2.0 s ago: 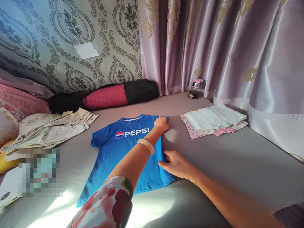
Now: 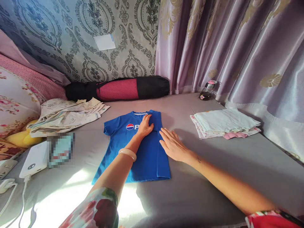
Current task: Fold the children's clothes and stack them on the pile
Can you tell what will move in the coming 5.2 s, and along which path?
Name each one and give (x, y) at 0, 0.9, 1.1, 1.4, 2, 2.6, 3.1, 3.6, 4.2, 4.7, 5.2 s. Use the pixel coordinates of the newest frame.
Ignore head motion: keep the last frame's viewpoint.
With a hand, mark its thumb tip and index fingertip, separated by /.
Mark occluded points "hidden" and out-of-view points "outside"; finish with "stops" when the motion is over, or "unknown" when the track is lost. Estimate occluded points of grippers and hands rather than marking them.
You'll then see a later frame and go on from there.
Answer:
left hand: (152, 125)/(152, 115) (151, 125)/(152, 116) (150, 125)/(154, 116) (150, 126)/(157, 120) (150, 126)/(153, 120) (149, 124)/(153, 120) (144, 122)/(148, 120) (144, 124)/(146, 120) (165, 168)/(167, 156) (166, 172)/(168, 158) (152, 162)/(150, 153)
right hand: (161, 141)/(159, 132) (157, 117)/(158, 112) (157, 117)/(158, 112) (159, 115)/(157, 111) (157, 111)/(159, 114) (157, 115)/(157, 116) (152, 114)/(154, 111) (149, 118)/(154, 113) (145, 122)/(148, 117) (145, 122)/(147, 117) (154, 137)/(156, 128)

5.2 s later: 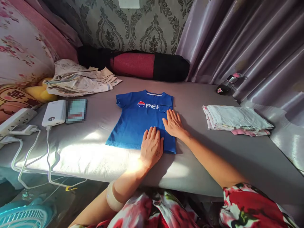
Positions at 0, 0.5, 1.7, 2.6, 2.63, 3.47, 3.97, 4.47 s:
blue Pepsi T-shirt: (144, 121) (144, 121) (146, 124) (144, 121) (144, 121) (149, 122) stops
left hand: (162, 138)/(160, 131) (151, 139)/(147, 130) (114, 127)/(114, 126) (115, 128)/(115, 130) (115, 128)/(116, 130) (121, 130)/(123, 127) (135, 135)/(134, 134) (130, 132)/(134, 129)
right hand: (164, 118)/(168, 110) (162, 126)/(165, 117) (159, 106)/(163, 103) (113, 100)/(119, 98) (112, 100)/(119, 97) (136, 93)/(135, 89) (147, 98)/(148, 95) unknown

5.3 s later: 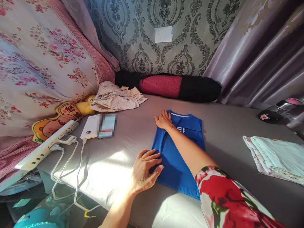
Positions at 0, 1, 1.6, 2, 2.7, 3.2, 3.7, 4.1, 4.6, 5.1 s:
left hand: (162, 167)/(164, 161) (157, 162)/(161, 159) (159, 164)/(162, 157) (159, 164)/(162, 159) (155, 159)/(159, 157) stops
right hand: (155, 116)/(161, 111) (167, 130)/(163, 131) (157, 124)/(159, 119) (157, 123)/(159, 118) (176, 119)/(177, 120) (169, 116)/(168, 115) (159, 123)/(160, 119) (156, 118)/(160, 114) (156, 117)/(161, 113) (160, 114)/(166, 111)

